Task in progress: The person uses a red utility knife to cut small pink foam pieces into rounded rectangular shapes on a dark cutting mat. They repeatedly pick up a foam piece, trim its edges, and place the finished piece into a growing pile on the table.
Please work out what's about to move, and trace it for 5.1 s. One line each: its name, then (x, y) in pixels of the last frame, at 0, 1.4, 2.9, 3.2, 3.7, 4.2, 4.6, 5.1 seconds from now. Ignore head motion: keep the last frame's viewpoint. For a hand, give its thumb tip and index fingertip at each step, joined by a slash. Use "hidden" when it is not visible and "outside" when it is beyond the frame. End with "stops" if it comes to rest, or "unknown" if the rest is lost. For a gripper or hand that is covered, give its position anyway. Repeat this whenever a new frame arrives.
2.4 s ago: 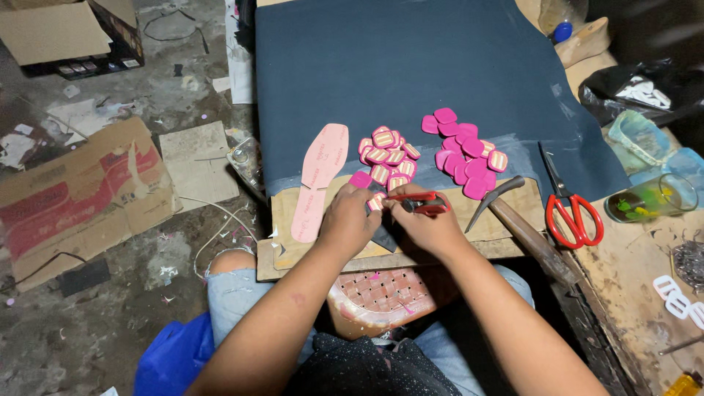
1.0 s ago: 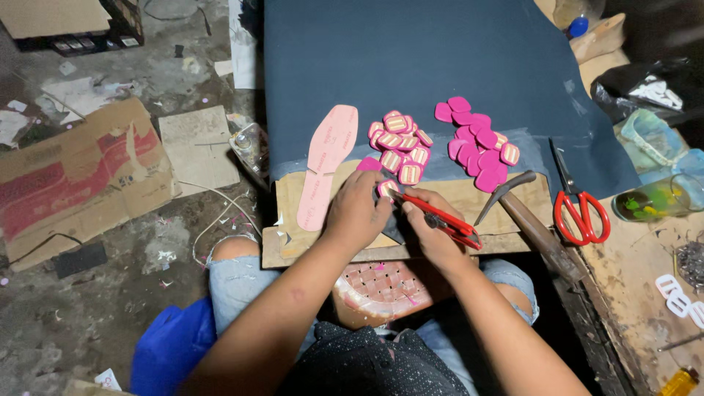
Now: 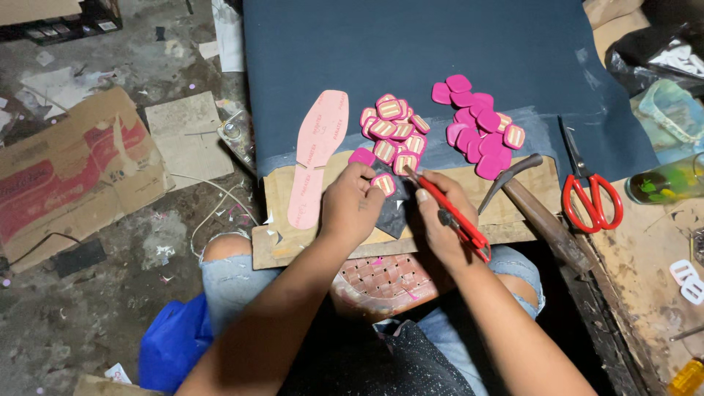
red utility knife: (449, 212) (482, 198) (430, 216) (427, 207) (428, 217) (383, 242) (430, 221) (419, 237)
pink foam piece: hidden (402, 181) (379, 200) (379, 200) (372, 198) (370, 193) (369, 200) (380, 193)
left hand: (376, 189)/(373, 179) (394, 191)/(399, 185) (379, 216)/(376, 206) (378, 215)/(374, 207) (369, 209)/(364, 202) (356, 220)/(359, 203) (362, 209)/(357, 189) (372, 196)/(369, 196)
right hand: (423, 195)/(430, 176) (455, 179)/(454, 173) (396, 202)/(397, 191) (393, 202)/(393, 201) (394, 202)/(395, 189) (360, 223)/(361, 204) (391, 207)/(392, 197) (387, 218)/(390, 203)

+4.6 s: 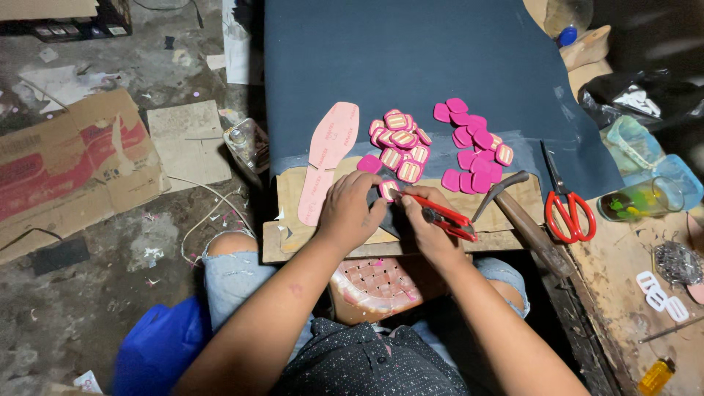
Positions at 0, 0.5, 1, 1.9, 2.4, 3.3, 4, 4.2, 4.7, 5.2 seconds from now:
red utility knife: (440, 213) (430, 227) (471, 212) (493, 206) (486, 207) (461, 202) (460, 194) (453, 203) (450, 218) (445, 216)
pink foam piece: hidden hidden hidden hidden (433, 179) (402, 199) stops
left hand: (382, 200)/(378, 181) (387, 192)/(383, 193) (393, 187)/(387, 179) (489, 124)/(488, 110) (423, 182)/(428, 177) (394, 212)/(398, 189) (397, 212)/(399, 192) (399, 209)/(398, 195) stops
right hand: (407, 199)/(407, 192) (403, 208)/(406, 197) (448, 192)/(450, 183) (468, 185)/(463, 178) (465, 190)/(460, 182) (432, 181)/(428, 177) (437, 175)/(430, 172) (426, 186)/(425, 177) (422, 203)/(423, 193) (417, 203)/(416, 202)

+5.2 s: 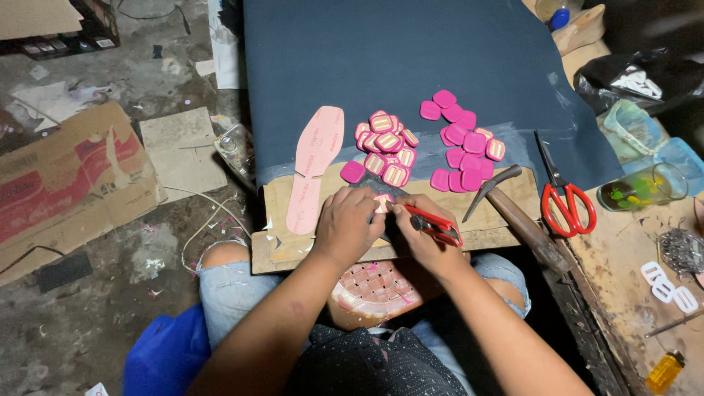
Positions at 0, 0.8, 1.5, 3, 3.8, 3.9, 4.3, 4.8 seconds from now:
red utility knife: (429, 221) (433, 236) (431, 227) (418, 243) (471, 216) stops
pink foam piece: (455, 134) (455, 134) (455, 134) (455, 134) (455, 134) (455, 134) (429, 160) (391, 197)
left hand: (380, 217)/(376, 207) (385, 202)/(384, 192) (374, 208)/(370, 196) (373, 198)/(372, 199) (425, 102)/(426, 99) (447, 115)/(450, 112) (474, 124)/(481, 113) (401, 195)/(403, 190)
right hand: (399, 209)/(400, 208) (404, 217)/(408, 208) (402, 211)/(404, 198) (389, 223)/(391, 213) (448, 195)/(445, 188) stops

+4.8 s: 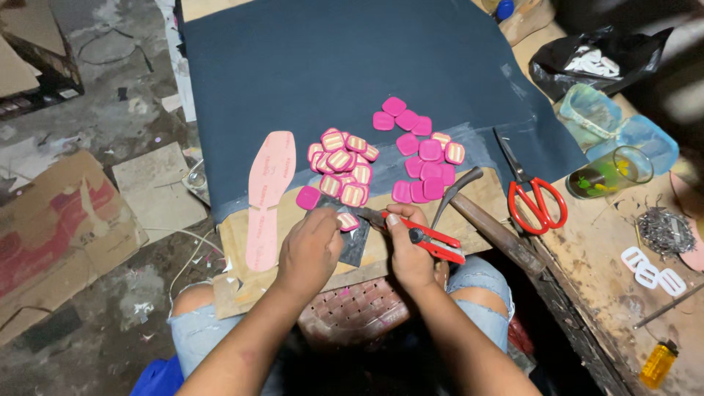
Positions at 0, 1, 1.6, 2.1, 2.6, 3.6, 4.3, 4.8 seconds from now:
red utility knife: (422, 233) (391, 249) (375, 226) (380, 256) (392, 261) (362, 263) (370, 274) (407, 249)
left hand: (336, 230)/(337, 225) (332, 250)/(327, 236) (330, 247)/(324, 236) (325, 252)/(323, 244) (328, 247)/(326, 236) (323, 246)/(320, 232) (324, 229)/(323, 230) (326, 226)/(324, 220)
right hand: (393, 219)/(391, 210) (358, 235)/(360, 225) (343, 228)/(346, 230) (344, 246)/(348, 237) (360, 242)/(366, 227) (333, 249)/(336, 236) (341, 258)/(344, 241) (381, 234)/(382, 222)

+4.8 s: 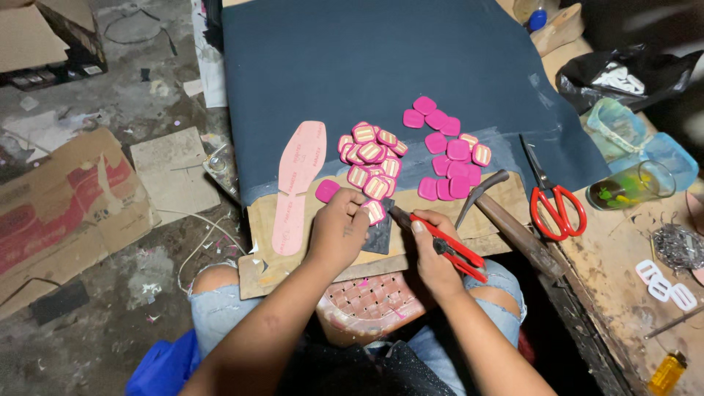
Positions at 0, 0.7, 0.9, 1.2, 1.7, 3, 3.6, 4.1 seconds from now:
red utility knife: (442, 240) (455, 232) (456, 231) (456, 234) (436, 239) (421, 241) (377, 270) (412, 250)
pink foam piece: (414, 119) (429, 111) (429, 107) (412, 158) (373, 223) (364, 221) (364, 218) (362, 215)
left hand: (366, 212)/(363, 206) (425, 111)/(427, 98) (424, 108)/(427, 97) (402, 162)/(409, 157) (374, 240)/(370, 226) (362, 236)/(355, 228) (352, 239)/(352, 227) (359, 220)/(359, 217)
right hand: (418, 223)/(418, 213) (430, 217)/(427, 208) (431, 216)/(427, 206) (432, 217)/(428, 207) (407, 227)/(407, 215) (387, 227)/(390, 215) (358, 247)/(359, 229) (380, 236)/(385, 221)

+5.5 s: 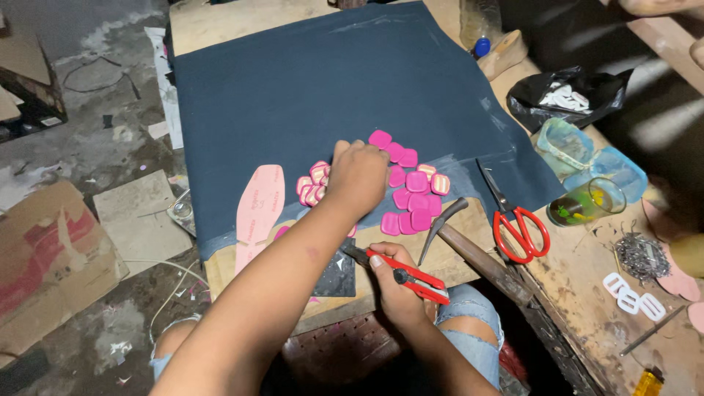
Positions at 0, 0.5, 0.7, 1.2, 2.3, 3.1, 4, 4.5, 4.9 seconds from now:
red utility knife: (403, 272) (408, 274) (405, 275) (373, 285) (355, 284) (357, 298) (350, 298) (352, 309) (360, 302)
pink foam piece: (396, 176) (380, 184) (334, 251) (324, 265) stops
left hand: (386, 172)/(383, 169) (373, 188)/(374, 186) (323, 266)/(327, 257) (310, 300)/(303, 283) (308, 294)/(299, 279) (300, 292)/(296, 284) (300, 297)/(290, 279) (298, 277)/(300, 278) (298, 278)/(296, 279)
right hand: (376, 260)/(373, 249) (379, 261)/(376, 249) (375, 263)/(373, 252) (342, 279)/(343, 264) (317, 279)/(322, 270) (323, 286)/(330, 268) (318, 291)/(321, 277) (320, 298)/(326, 279) (329, 294)/(334, 282)

